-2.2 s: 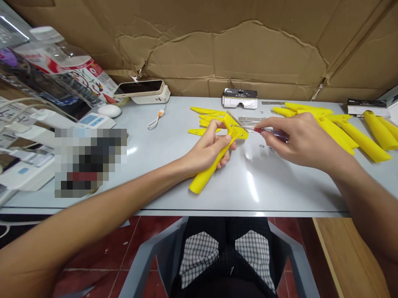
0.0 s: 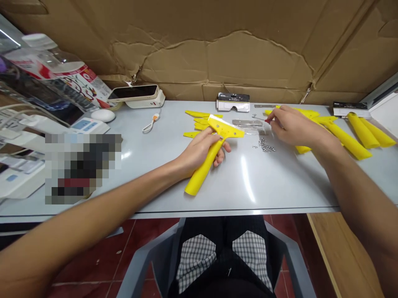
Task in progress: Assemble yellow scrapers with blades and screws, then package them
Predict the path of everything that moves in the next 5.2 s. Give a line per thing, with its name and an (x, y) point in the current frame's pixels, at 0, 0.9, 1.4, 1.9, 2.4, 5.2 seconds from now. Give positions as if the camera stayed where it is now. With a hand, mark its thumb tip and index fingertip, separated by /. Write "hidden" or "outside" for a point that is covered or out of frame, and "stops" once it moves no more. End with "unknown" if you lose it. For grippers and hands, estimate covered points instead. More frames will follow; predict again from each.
yellow scraper with fitted blade: (210, 158) (213, 157) (225, 153) (234, 145) (221, 153) (255, 122)
small screwdriver with clear purple handle: (269, 121) (267, 127) (272, 131) (272, 131) (272, 131) hidden
black and white packaging card: (233, 102) (233, 102) (233, 102) (233, 102) (233, 102) (223, 81)
left hand: (222, 136)/(223, 135) (224, 132)/(227, 132) (229, 134)/(227, 129) (228, 132)/(216, 124) (234, 140)/(226, 132) (212, 77)/(210, 79)
right hand: (274, 123)/(268, 124) (268, 132)/(269, 128) (232, 150)/(244, 160) (226, 166)/(224, 160) (221, 165)/(223, 159) (247, 127)/(253, 133)

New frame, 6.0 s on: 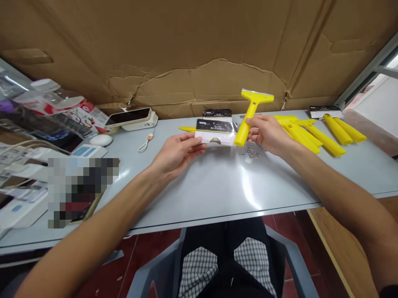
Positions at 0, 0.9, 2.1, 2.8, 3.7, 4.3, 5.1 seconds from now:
yellow scraper with fitted blade: (248, 117) (245, 120) (228, 147) (230, 140) (216, 184) (217, 182) (223, 180)
black and white packaging card: (215, 132) (221, 143) (225, 169) (221, 158) stops
left hand: (204, 139)/(202, 138) (222, 153)/(219, 143) (224, 163)/(215, 144) (221, 152)/(209, 140) (220, 151)/(212, 145) (217, 152)/(217, 147) (218, 158)/(220, 153)
right hand: (243, 120)/(246, 123) (235, 129)/(241, 122) (229, 134)/(232, 135) (246, 118)/(248, 121) (225, 139)/(232, 145) (228, 151)/(225, 146) (224, 161)/(224, 154)

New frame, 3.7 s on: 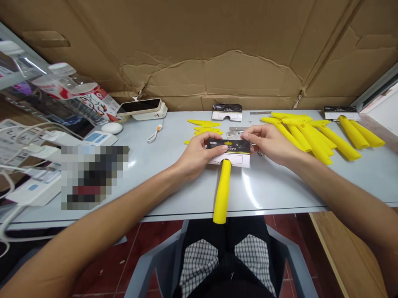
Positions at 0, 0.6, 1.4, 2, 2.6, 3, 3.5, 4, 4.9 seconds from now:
yellow scraper with fitted blade: (225, 180) (225, 177) (230, 176) (239, 172) (231, 172) (233, 172) (224, 176) (231, 174) (231, 174)
left hand: (231, 146)/(222, 140) (226, 147)/(226, 143) (227, 154)/(229, 149) (224, 159)/(228, 146) (224, 162)/(227, 145) (222, 174)/(224, 164) (218, 166)/(224, 155) (220, 169)/(220, 154) (215, 176)/(214, 155)
right hand: (237, 135)/(243, 141) (237, 147)/(235, 142) (233, 157)/(233, 151) (231, 163)/(229, 163) (239, 161)/(232, 160) (247, 168)/(246, 162) (223, 193)/(218, 176) (242, 178)/(236, 162) (245, 174)/(248, 153)

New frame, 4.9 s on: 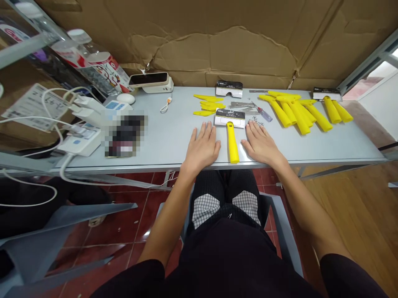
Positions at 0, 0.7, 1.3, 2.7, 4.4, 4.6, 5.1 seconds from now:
yellow scraper with fitted blade: (231, 138) (231, 138) (232, 140) (364, 148) (324, 100) stops
black and white packaging card: (229, 118) (229, 118) (228, 119) (347, 129) (329, 91) stops
yellow scraper body: (318, 117) (318, 117) (318, 117) (318, 117) hidden (311, 109) (239, 135)
left hand: (218, 142)/(217, 126) (218, 142)/(216, 126) (218, 142)/(217, 128) (216, 142)/(214, 131) (218, 142)/(215, 131) (218, 142)/(216, 131) (213, 131)/(212, 125)
right hand: (242, 141)/(245, 125) (243, 141)/(245, 129) (221, 128)/(229, 123) (353, 142)/(350, 135) unknown

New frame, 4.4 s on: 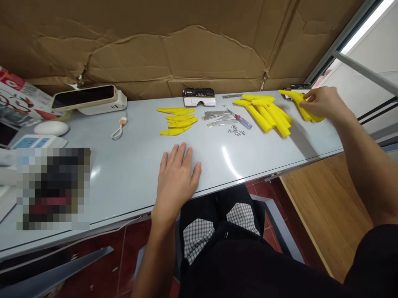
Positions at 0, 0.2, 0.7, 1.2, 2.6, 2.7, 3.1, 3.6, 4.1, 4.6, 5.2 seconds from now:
yellow scraper body: hidden (289, 111) (221, 151) (221, 149) (221, 149) (225, 151) (223, 156) (219, 157) (219, 157) (219, 157) (226, 156)
left hand: (198, 162)/(193, 148) (198, 162)/(194, 148) (190, 150)/(187, 142) (185, 126)/(186, 124) (198, 135)/(199, 133) (200, 135)/(200, 132) (204, 132)/(202, 129) (172, 96)/(183, 109) (167, 104)/(173, 105) (202, 135)/(201, 127) (205, 140)/(201, 138)

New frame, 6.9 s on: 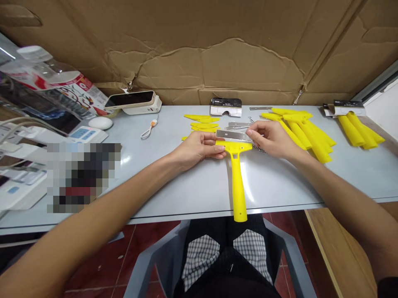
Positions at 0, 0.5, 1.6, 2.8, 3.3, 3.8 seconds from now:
flat metal scraper blade: (234, 136) (234, 138) (235, 135) (247, 126) (248, 124) (243, 134)
right hand: (246, 132)/(249, 139) (245, 133)/(249, 140) (243, 130)/(250, 138) (247, 140)/(259, 140) (246, 127)/(253, 130) (242, 136)/(243, 139)

